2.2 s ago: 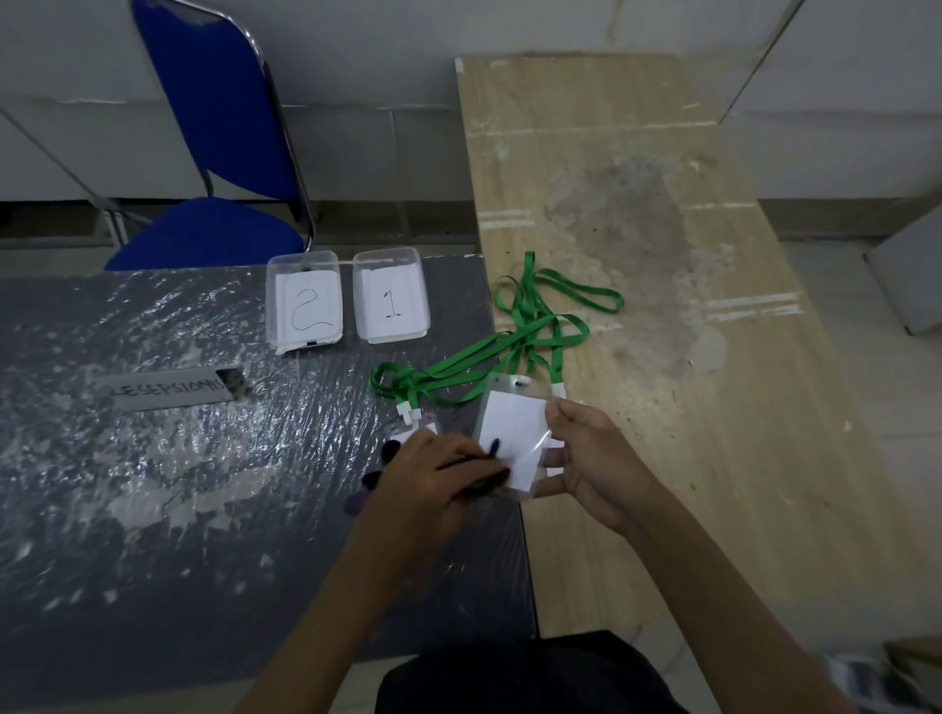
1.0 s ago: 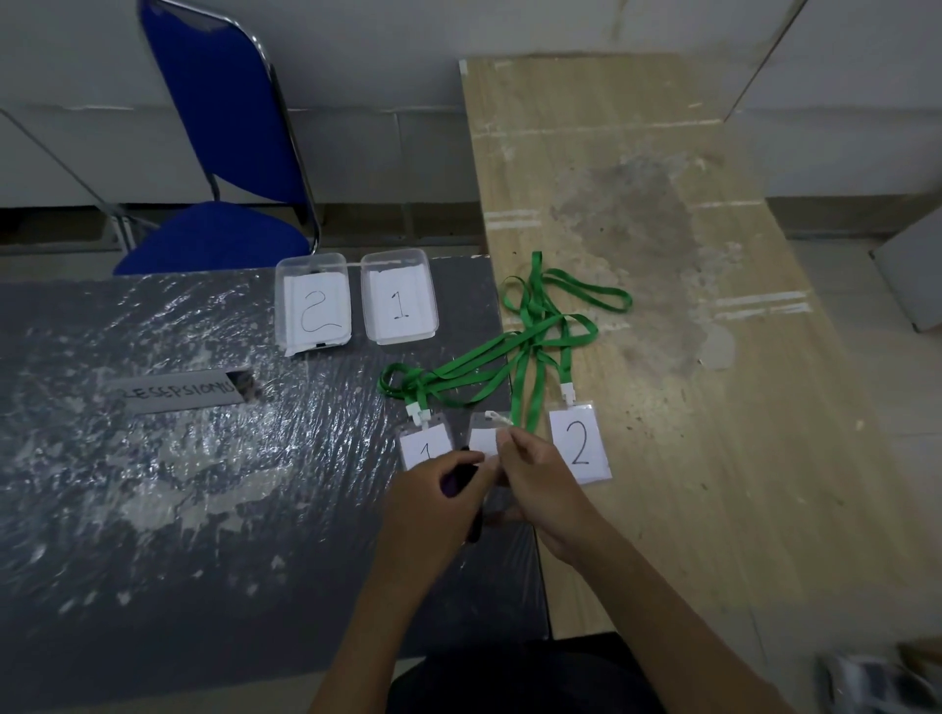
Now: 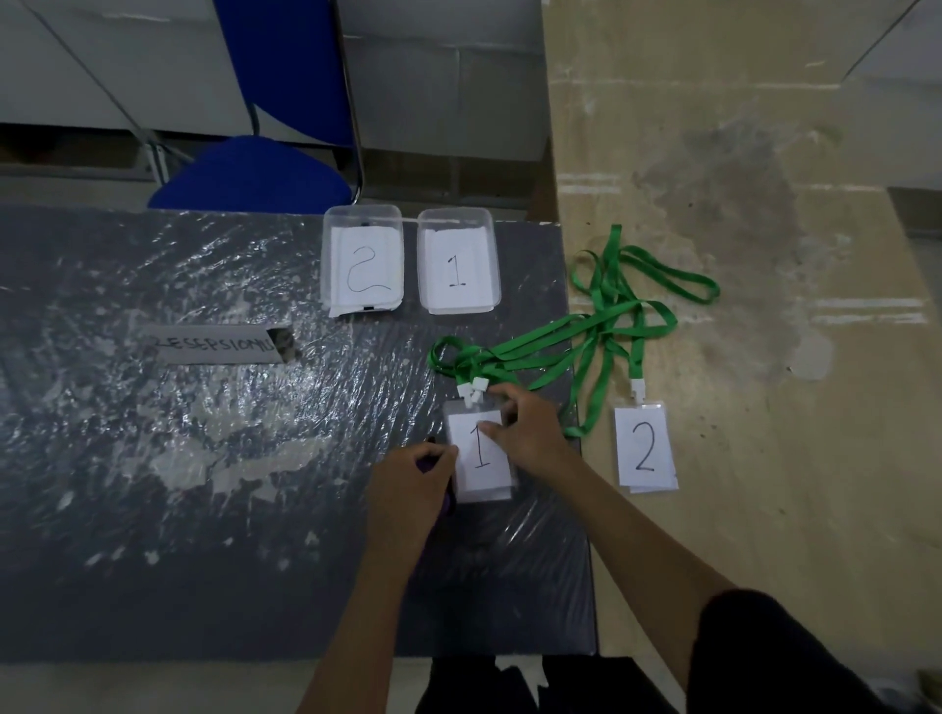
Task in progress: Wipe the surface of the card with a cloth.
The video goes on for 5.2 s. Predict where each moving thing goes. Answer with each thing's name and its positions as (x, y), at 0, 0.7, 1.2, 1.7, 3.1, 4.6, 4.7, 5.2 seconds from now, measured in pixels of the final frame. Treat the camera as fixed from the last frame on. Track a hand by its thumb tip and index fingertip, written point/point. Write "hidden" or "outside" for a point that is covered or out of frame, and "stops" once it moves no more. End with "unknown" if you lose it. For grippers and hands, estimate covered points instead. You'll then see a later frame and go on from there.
purple cloth with black trim: (434, 471) (488, 481) (614, 492) (613, 541) (518, 424) (570, 520) (580, 507) (573, 427)
card marked 1 on green lanyard: (480, 449) (495, 462) stops
card marked 2 on green lanyard: (645, 448) (645, 448) (644, 446) (667, 446) (560, 470) (568, 433) (568, 434) (579, 462)
left hand: (453, 446)/(458, 454) (511, 469)/(495, 447) (634, 468)/(625, 469) (651, 459)/(648, 466) (553, 415)/(540, 376) (597, 518)/(595, 487) (604, 502)/(605, 472) (595, 427)/(603, 394)
right hand: (479, 425)/(488, 390) (567, 429)/(580, 418) (650, 440)/(669, 441) (707, 414)/(699, 447) (599, 454)/(576, 432) (614, 441)/(591, 407) (611, 441)/(584, 411) (606, 440)/(577, 416)

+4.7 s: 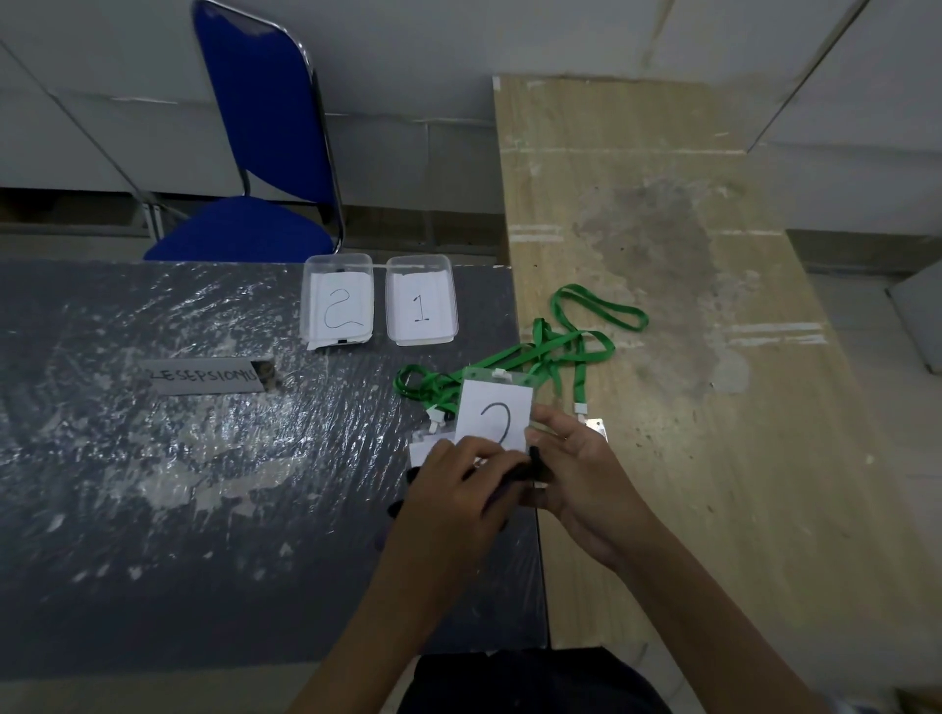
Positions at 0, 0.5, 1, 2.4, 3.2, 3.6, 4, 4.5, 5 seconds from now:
purple cloth with black trim: (500, 483) (494, 419) (447, 447) (442, 414) (495, 449) (476, 450) (502, 397) (504, 411) (517, 431)
card marked 2 on green lanyard: (493, 427) (500, 447) (525, 412) (510, 413) (532, 408) (550, 432) (530, 456) (542, 445) (545, 432)
left hand: (518, 477)/(520, 454) (509, 417)/(517, 393) (468, 439)/(464, 419) (445, 398)/(455, 372) (527, 441)/(516, 437) (498, 434)/(482, 412) (524, 392)/(519, 366) (529, 401)/(527, 380) (546, 432)/(547, 407)
right hand: (527, 432)/(506, 409) (521, 429)/(498, 411) (559, 417)/(544, 393) (545, 410)/(528, 389) (525, 397)/(512, 399) (575, 408)/(551, 407) (554, 426)/(519, 425) (567, 418)/(528, 416) (566, 411)/(535, 413)

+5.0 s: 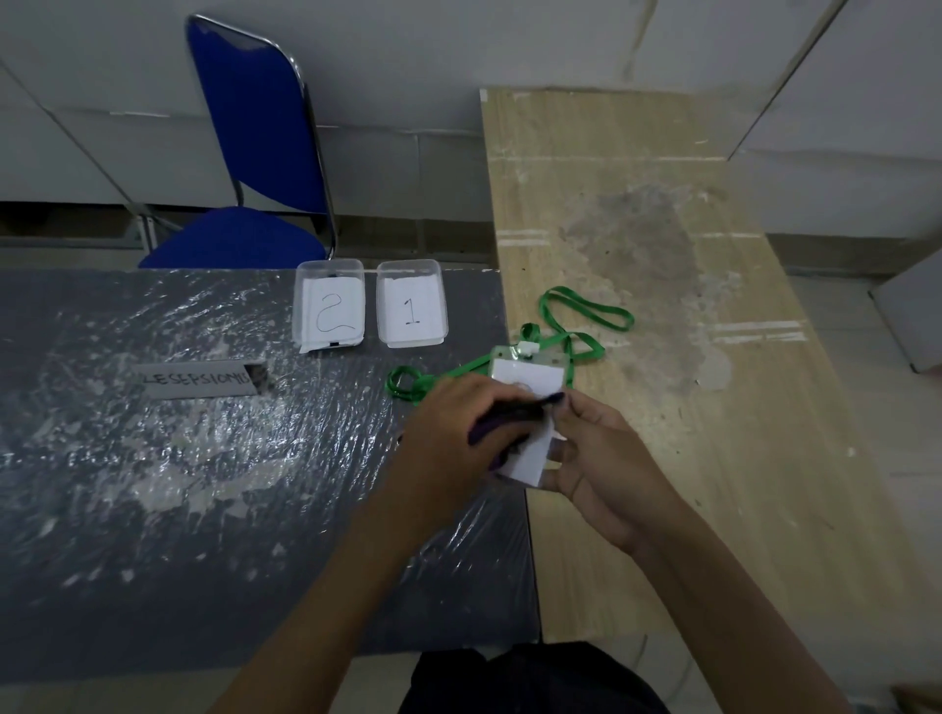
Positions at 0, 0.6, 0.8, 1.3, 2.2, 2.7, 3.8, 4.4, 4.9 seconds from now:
purple cloth with black trim: (500, 420) (510, 456) (513, 479) (451, 399) (433, 483) (357, 476) (361, 541) (326, 544) (425, 499)
card marked 2 on green lanyard: (525, 417) (527, 412) (525, 417) (492, 444) (458, 425) (457, 454) (433, 470) stops
left hand: (528, 419)/(530, 396) (517, 446)/(534, 436) (507, 473)/(524, 460) (467, 389)/(470, 371) (455, 481)/(467, 456) (357, 459)/(377, 439) (406, 469)/(403, 469) (410, 461)/(402, 468) (444, 487)/(447, 482)
right hand: (547, 400)/(517, 401) (557, 397)/(520, 392) (558, 407)/(526, 402) (508, 420)/(470, 422) (485, 413)/(453, 417) (476, 432)/(451, 433) (443, 464)/(456, 408) (444, 457)/(456, 441) (558, 449)/(561, 435)

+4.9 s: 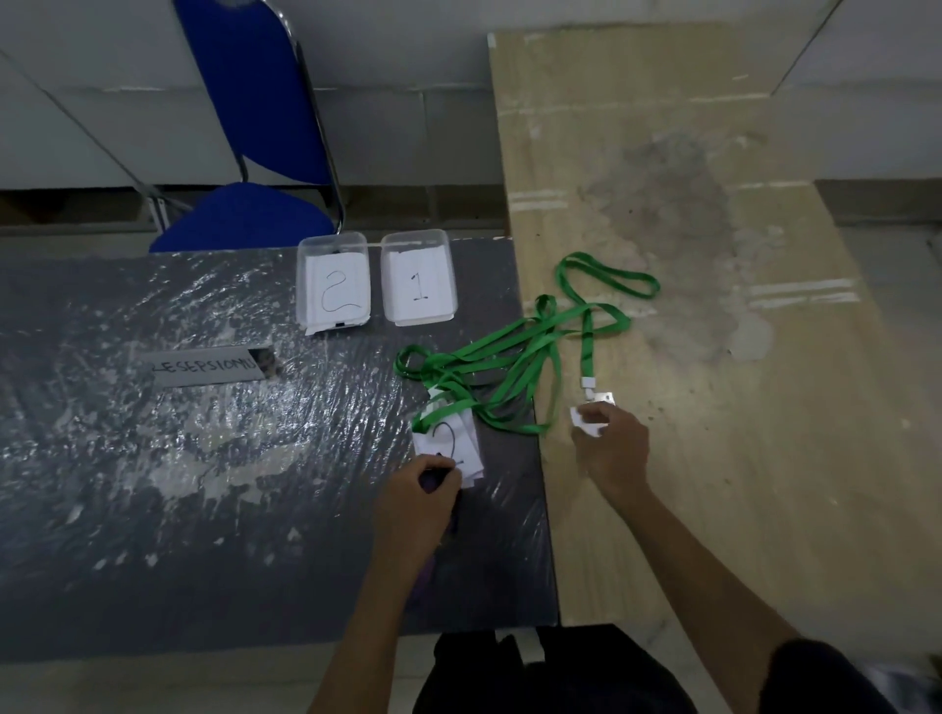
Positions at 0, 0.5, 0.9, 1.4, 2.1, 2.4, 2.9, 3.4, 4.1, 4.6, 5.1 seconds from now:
purple cloth with black trim: (436, 486) (545, 529) (595, 539) (592, 538) (549, 407) (538, 395) (546, 403) (543, 451) (545, 392) (443, 486) (492, 419)
card marked 1 on green lanyard: (595, 421) (611, 434) (612, 432) (631, 445) (587, 443) (572, 435) (557, 394) (554, 391) (551, 419) (548, 397) (547, 382)
left hand: (455, 473)/(458, 468) (561, 459)/(555, 452) (614, 465)/(608, 453) (607, 447)/(596, 451) (570, 396)/(567, 370) (548, 388)/(552, 363) (557, 407)/(561, 377) (555, 457)/(562, 422) (557, 382)/(558, 355) (460, 386)/(476, 377) (520, 399)/(515, 386)
right hand: (576, 430)/(580, 415) (599, 433)/(625, 426) (619, 429)/(625, 428) (630, 434)/(614, 441) (589, 401)/(555, 396) (581, 401)/(546, 393) (583, 378)/(544, 362) (582, 382)/(549, 365) (561, 391)/(528, 376) (575, 384)/(547, 370) (580, 356)/(582, 338)

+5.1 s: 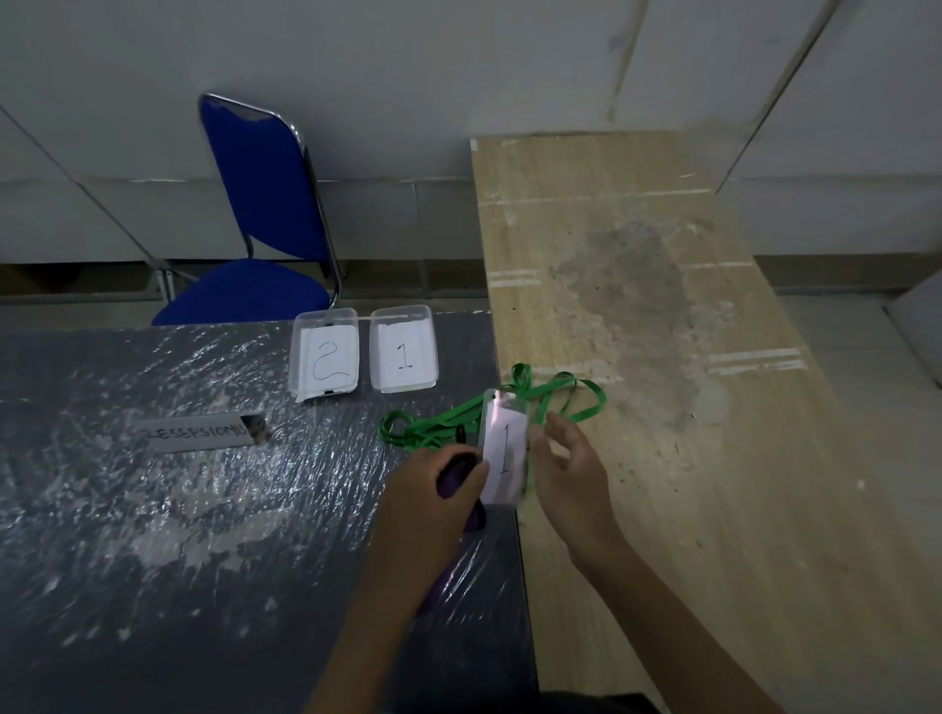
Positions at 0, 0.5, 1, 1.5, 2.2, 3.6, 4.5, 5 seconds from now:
purple cloth with black trim: (459, 483) (487, 501) (460, 463) (486, 495) (459, 485) (432, 541) (303, 538) (321, 545)
card marked 1 on green lanyard: (503, 449) (514, 469) (491, 516) (509, 507) (501, 497) (481, 502) (434, 540) (432, 542)
left hand: (484, 464)/(481, 452) (515, 492)/(510, 475) (483, 455)/(475, 435) (519, 501)/(508, 453) (479, 481)/(486, 461) (453, 539)/(459, 517) (318, 522)/(311, 515) (330, 527)/(323, 524)
right hand: (538, 424)/(542, 407) (526, 452)/(509, 476) (510, 487)/(478, 486) (527, 470)/(497, 475) (522, 465)/(490, 465) (499, 481)/(468, 484) (435, 512)/(417, 522) (439, 516)/(426, 530)

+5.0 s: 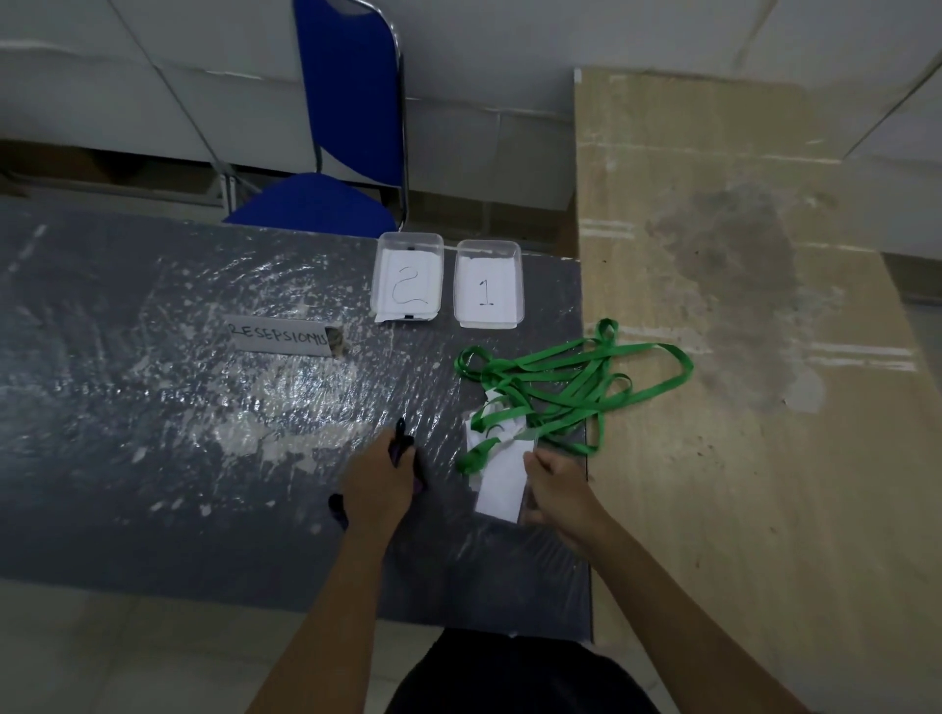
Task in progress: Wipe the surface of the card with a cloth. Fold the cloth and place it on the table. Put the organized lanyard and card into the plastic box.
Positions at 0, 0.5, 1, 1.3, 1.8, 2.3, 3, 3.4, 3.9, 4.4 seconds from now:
purple cloth with black trim: (397, 464) (392, 506) (373, 432) (360, 380) (360, 349) (377, 330) (523, 278) (562, 284) (557, 280) (550, 287)
left hand: (408, 448)/(399, 444) (391, 443)/(397, 441) (353, 393)/(345, 343) (358, 365)/(350, 313) (352, 372)/(360, 297) (397, 297)/(411, 310) (533, 250)/(543, 258) (565, 247)/(547, 251) (531, 275)/(533, 249) (497, 436)/(483, 437)
right hand: (526, 455)/(510, 466) (521, 467)/(527, 462) (386, 415)/(391, 420) (385, 357)/(389, 371) (389, 319)/(390, 318) (375, 331)/(404, 313) (521, 282)/(535, 267) (562, 284)/(575, 286) (576, 291)/(589, 281) (539, 439)/(544, 444)

